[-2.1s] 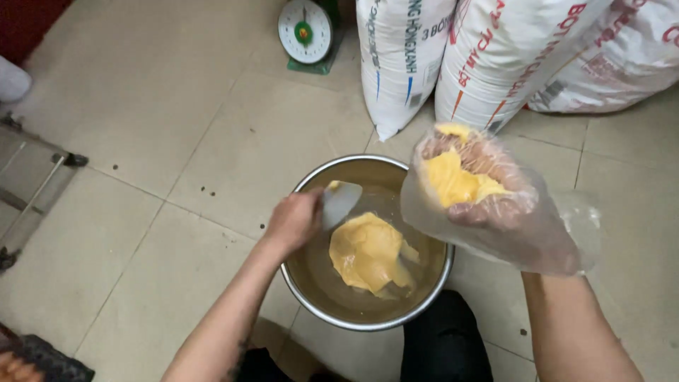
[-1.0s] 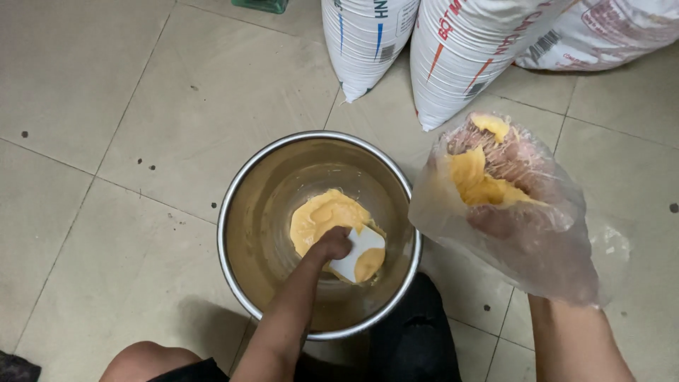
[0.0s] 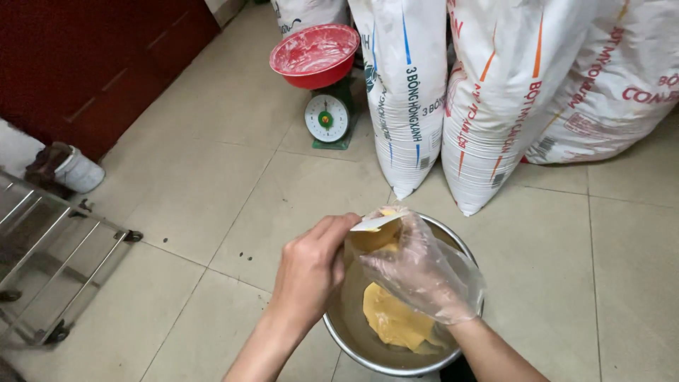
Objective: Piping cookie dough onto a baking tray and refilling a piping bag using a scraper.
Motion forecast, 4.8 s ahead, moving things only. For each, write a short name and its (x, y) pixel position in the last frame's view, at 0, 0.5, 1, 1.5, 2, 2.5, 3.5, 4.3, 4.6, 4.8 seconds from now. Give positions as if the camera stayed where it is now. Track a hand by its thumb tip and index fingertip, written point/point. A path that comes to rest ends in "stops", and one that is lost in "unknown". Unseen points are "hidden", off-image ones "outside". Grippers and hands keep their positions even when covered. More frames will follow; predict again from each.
white plastic dough scraper: (376, 230) (365, 274) (319, 228) (359, 276) (374, 310) (402, 339) (374, 221) (353, 250) (307, 195) (340, 237)
clear plastic piping bag with yellow dough: (414, 263) (439, 277) (416, 261) (428, 217) (429, 229) (446, 231) (409, 259) (439, 266) (465, 235) (463, 229)
left hand: (338, 245)/(356, 220) (333, 269)/(346, 251) (289, 239)/(308, 223) (345, 279)/(353, 272) (361, 317)/(366, 314) (395, 335)/(403, 330) (332, 238)/(353, 214) (313, 258)/(331, 241) (279, 217)/(294, 198) (329, 246)/(329, 242)
right hand: (364, 262)/(381, 220) (382, 280)/(370, 235) (403, 214)/(380, 221) (410, 234)/(403, 180) (405, 233)/(404, 195) (427, 246)/(424, 198) (361, 261)/(376, 211) (399, 272)/(378, 226) (451, 209)/(413, 194) (439, 255)/(421, 179)

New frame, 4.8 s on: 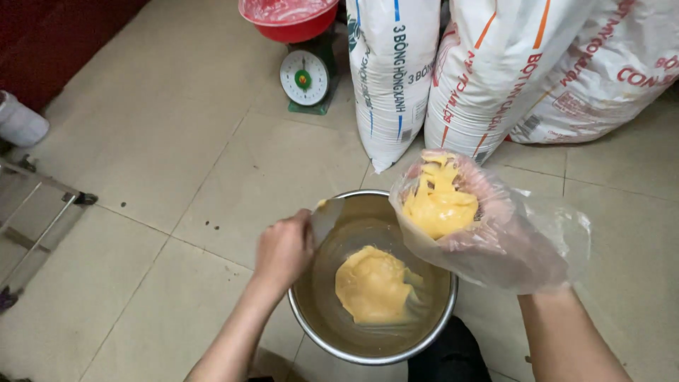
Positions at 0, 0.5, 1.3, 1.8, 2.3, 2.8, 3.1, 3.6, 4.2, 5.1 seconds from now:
white plastic dough scraper: (325, 220) (333, 253) (350, 305) stops
clear plastic piping bag with yellow dough: (469, 221) (406, 221) (400, 215) (406, 192) (431, 234) (401, 198) (420, 163) (428, 195) (389, 251) (335, 242)
left hand: (309, 226)/(310, 221) (329, 266)/(329, 269) (334, 182)/(341, 193) (373, 186)/(362, 164) (399, 234)/(404, 225) (394, 216)/(391, 179) (415, 197)/(419, 175) (440, 221)/(429, 192) (390, 204)/(410, 180) (347, 218)/(344, 234)
right hand: (445, 250)/(422, 161) (373, 228)/(388, 179) (398, 226)/(399, 210) (403, 172)/(393, 159) (429, 234)/(421, 220) (375, 184)/(372, 161) (385, 142)/(381, 164) (385, 161)/(404, 170) (385, 178)/(381, 188) (432, 193)/(431, 188)

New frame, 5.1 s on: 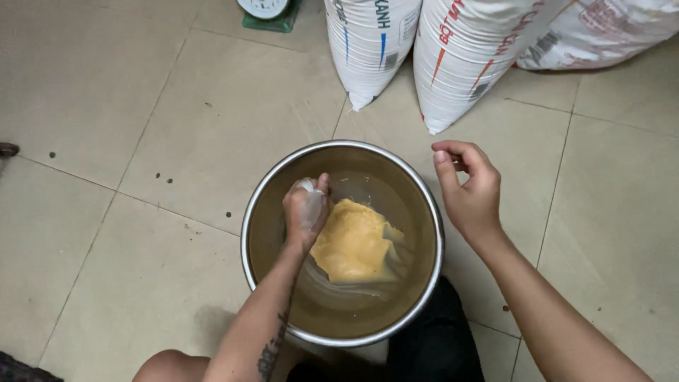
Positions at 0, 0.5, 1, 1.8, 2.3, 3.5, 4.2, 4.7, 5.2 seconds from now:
clear plastic piping bag with yellow dough: (311, 204) (323, 204) (329, 205) (220, 220) (280, 243) outside hidden hidden hidden
left hand: (326, 176)/(322, 194) (335, 179)/(328, 194) (339, 178)/(334, 190) (134, 221)/(164, 202) (230, 237)/(235, 234) outside unknown
right hand: (437, 155)/(435, 148) (439, 158)/(432, 159) (443, 164)/(434, 167) (502, 172)/(487, 170) outside/(650, 207) unknown

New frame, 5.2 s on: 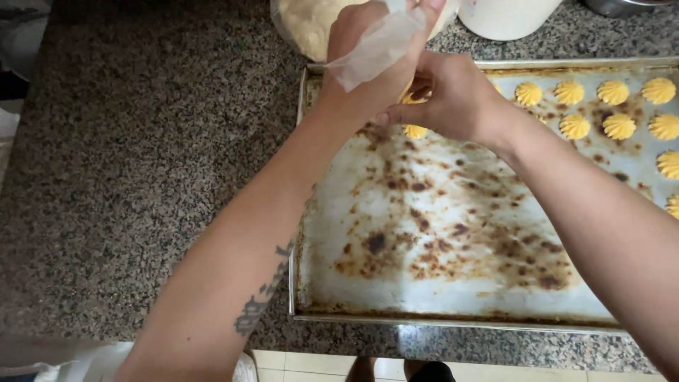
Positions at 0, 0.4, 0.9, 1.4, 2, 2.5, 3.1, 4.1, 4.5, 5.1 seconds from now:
clear plastic piping bag with yellow dough: (382, 53) (393, 54) (399, 55) (394, 50) (391, 48) (385, 42) (338, 51) (344, 48) (344, 48) (374, 44)
left hand: (436, 6)/(406, 34) (434, 27)/(422, 20) (431, 36)/(414, 15) (433, 21)/(412, 12) (431, 12)/(410, 21) (419, 5)/(400, 25) (392, 14)/(376, 9) (390, 16)/(368, 21) (392, 17)/(367, 25) (382, 11)/(369, 19)
right hand: (384, 122)/(386, 86) (390, 117)/(389, 89) (392, 116)/(392, 91) (391, 113)/(390, 88) (390, 111)/(387, 87) (390, 103)/(387, 76) (354, 118)/(346, 88) (352, 114)/(349, 94) (353, 115)/(349, 92) (364, 96)/(355, 48)

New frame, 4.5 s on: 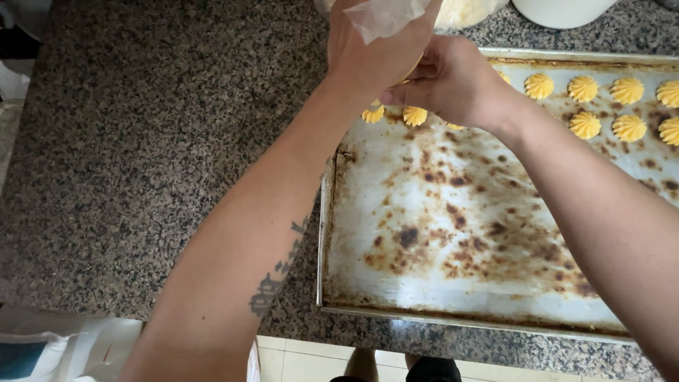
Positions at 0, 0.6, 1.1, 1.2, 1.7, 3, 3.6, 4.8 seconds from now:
clear plastic piping bag with yellow dough: (384, 24) (423, 20) outside outside outside outside outside outside
left hand: outside/(409, 0) outside outside outside outside outside outside outside
right hand: (387, 97)/(384, 73) (412, 76)/(405, 23) (652, 142)/(653, 55) outside outside outside outside outside

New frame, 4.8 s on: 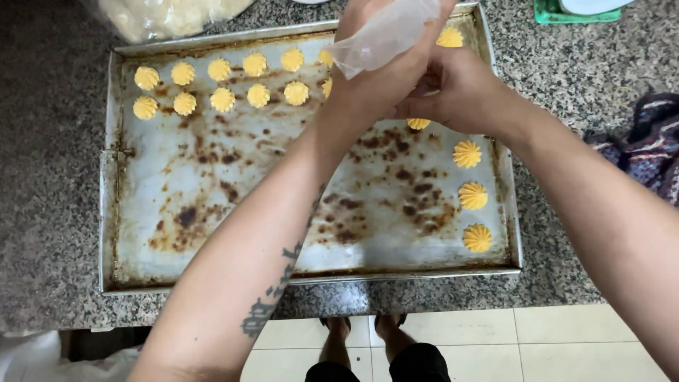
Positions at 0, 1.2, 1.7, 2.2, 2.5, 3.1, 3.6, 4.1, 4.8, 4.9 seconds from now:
clear plastic piping bag with yellow dough: (387, 40) (396, 40) (375, 29) (328, 33) (345, 43) (352, 44) (353, 42) (352, 43) (288, 23) (297, 34)
left hand: (450, 2)/(434, 17) (456, 6)/(434, 20) outside/(439, 29) outside/(387, 25) (396, 12)/(383, 11) (403, 15)/(389, 23) (402, 15)/(390, 32) (402, 17)/(387, 29) outside/(352, 17) (351, 3)/(351, 26)
right hand: (393, 112)/(390, 81) (398, 114)/(398, 87) (401, 104)/(398, 78) (358, 111)/(361, 83) (363, 115)/(363, 93) (366, 114)/(364, 92) (366, 113)/(367, 94) (366, 112)/(365, 93) (331, 112)/(339, 86) (329, 119)/(330, 94)

